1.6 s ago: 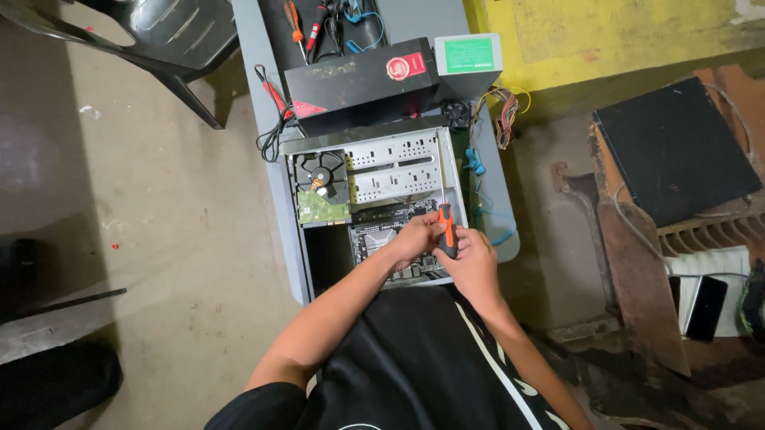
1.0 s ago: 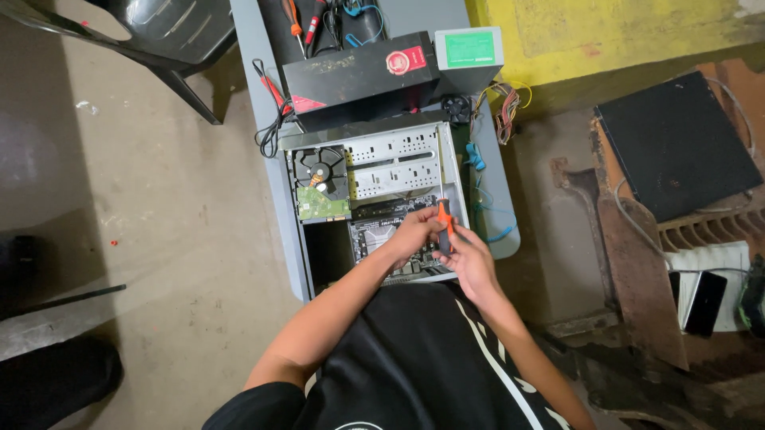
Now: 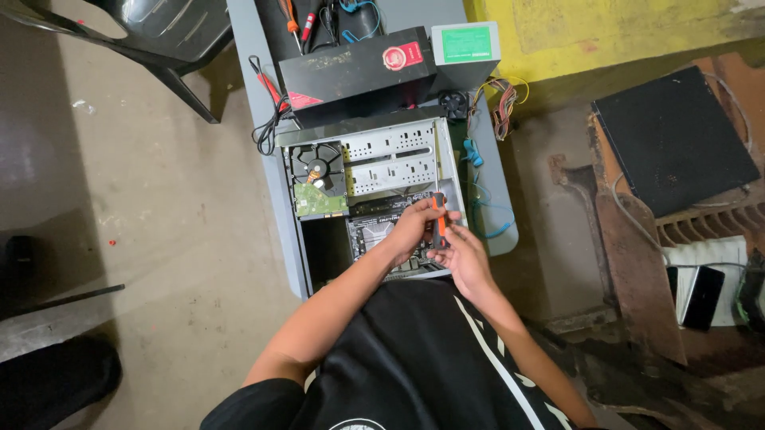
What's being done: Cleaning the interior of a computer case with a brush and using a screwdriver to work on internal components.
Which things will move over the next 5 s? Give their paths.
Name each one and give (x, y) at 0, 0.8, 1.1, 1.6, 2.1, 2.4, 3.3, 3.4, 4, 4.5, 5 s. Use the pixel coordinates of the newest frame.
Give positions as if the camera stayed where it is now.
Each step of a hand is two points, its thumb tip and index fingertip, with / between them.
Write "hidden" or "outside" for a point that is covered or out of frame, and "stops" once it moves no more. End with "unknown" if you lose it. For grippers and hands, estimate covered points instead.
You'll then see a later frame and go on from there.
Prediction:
orange and black long screwdriver: (439, 204) (444, 201) (439, 202) (447, 202) (440, 203) (442, 202) (444, 204) (442, 201) (452, 200) (458, 199) (458, 198)
left hand: (449, 208)/(451, 205) (454, 206)/(440, 197) (454, 202)/(448, 200) (450, 213)/(445, 201) (450, 211)/(450, 205) (446, 199)/(448, 199) (452, 213)/(443, 200) (447, 204)/(447, 204) (458, 215)/(460, 207) (461, 222)/(463, 211) (389, 257)/(382, 246)
right hand: (445, 227)/(441, 227) (443, 228)/(459, 217) (450, 220)/(441, 224) (459, 220)/(454, 223) (446, 226)/(447, 222) (439, 231)/(449, 221) (437, 230)/(447, 221) (444, 224)/(446, 219) (458, 225)/(463, 220) (474, 221)/(468, 221) (455, 229)/(473, 217)

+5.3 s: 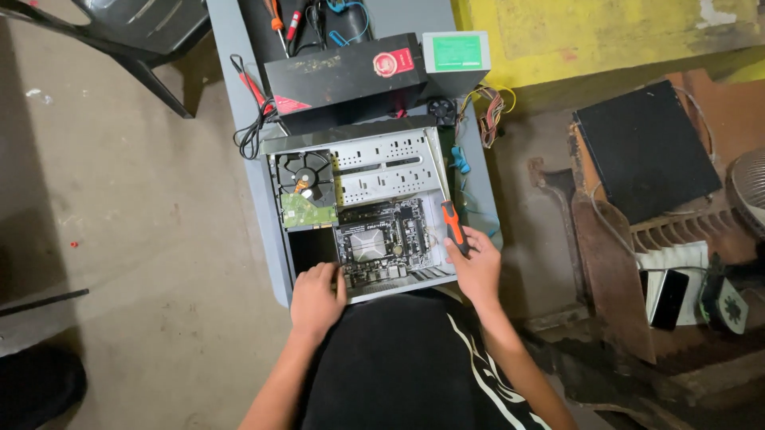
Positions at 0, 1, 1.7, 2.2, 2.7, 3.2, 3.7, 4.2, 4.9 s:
orange and black long screwdriver: (449, 210) (450, 209) (453, 207) (452, 205) (451, 205) (450, 205) (451, 206) (466, 217) (411, 220)
hard drive with green circuit board: (306, 189) (306, 189) (306, 189) (306, 189) (306, 189) (306, 189) (330, 190) (389, 172) (393, 177)
left hand: (340, 272)/(339, 269) (352, 278)/(347, 279) (360, 290)/(347, 293) (362, 289)/(345, 300) (359, 285)/(344, 294) (354, 228)/(302, 186) (357, 221)/(341, 189) (406, 211)/(396, 178) (385, 220)/(355, 183)
right hand: (445, 242)/(461, 230) (445, 226)/(454, 225) (471, 215)/(447, 221) (449, 219)/(460, 216) (457, 212)/(453, 216) (453, 214)/(453, 215) (454, 215)/(453, 216) (477, 231)/(463, 229) (416, 252)/(407, 232)

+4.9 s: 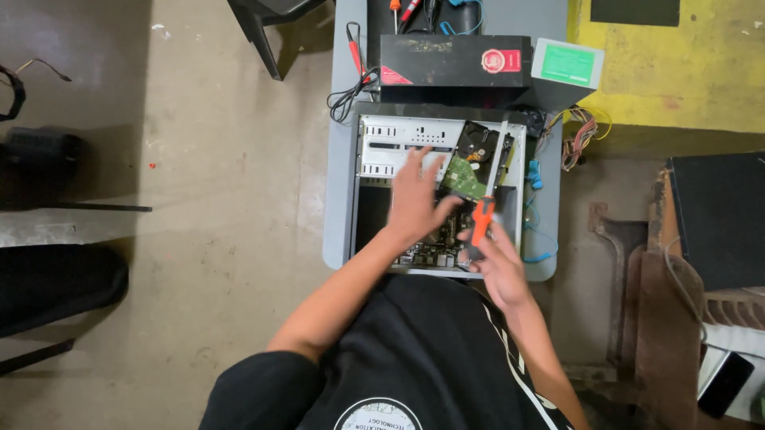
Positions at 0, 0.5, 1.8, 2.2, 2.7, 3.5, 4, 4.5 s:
orange and black long screwdriver: (485, 207) (393, 203) (387, 200) stops
left hand: (460, 200)/(444, 156) (378, 188)/(373, 167) (377, 205)/(384, 167) stops
right hand: (484, 237)/(476, 219) (391, 231)/(402, 209) (390, 226)/(402, 207) (387, 225)/(400, 206) (388, 228)/(400, 206) (395, 225)/(398, 209) (383, 230)/(399, 208) (384, 229)/(398, 210)

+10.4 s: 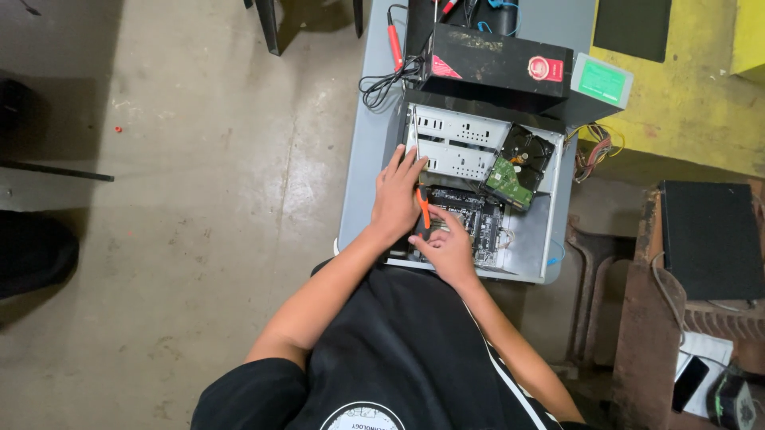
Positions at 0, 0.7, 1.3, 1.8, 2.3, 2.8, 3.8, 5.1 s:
left hand: (415, 186)/(425, 161) (403, 220)/(415, 206) (399, 219)/(415, 204) (401, 218)/(414, 204) (402, 220)/(412, 203) (406, 229)/(417, 205) (414, 239)/(417, 203) (421, 241)/(415, 201)
right hand: (412, 240)/(431, 205) (409, 236)/(421, 205) (406, 230)/(419, 212) (414, 221)/(413, 209) (415, 221)/(420, 210) (409, 220)/(422, 209) (407, 223)/(416, 207) (421, 217)/(413, 209)

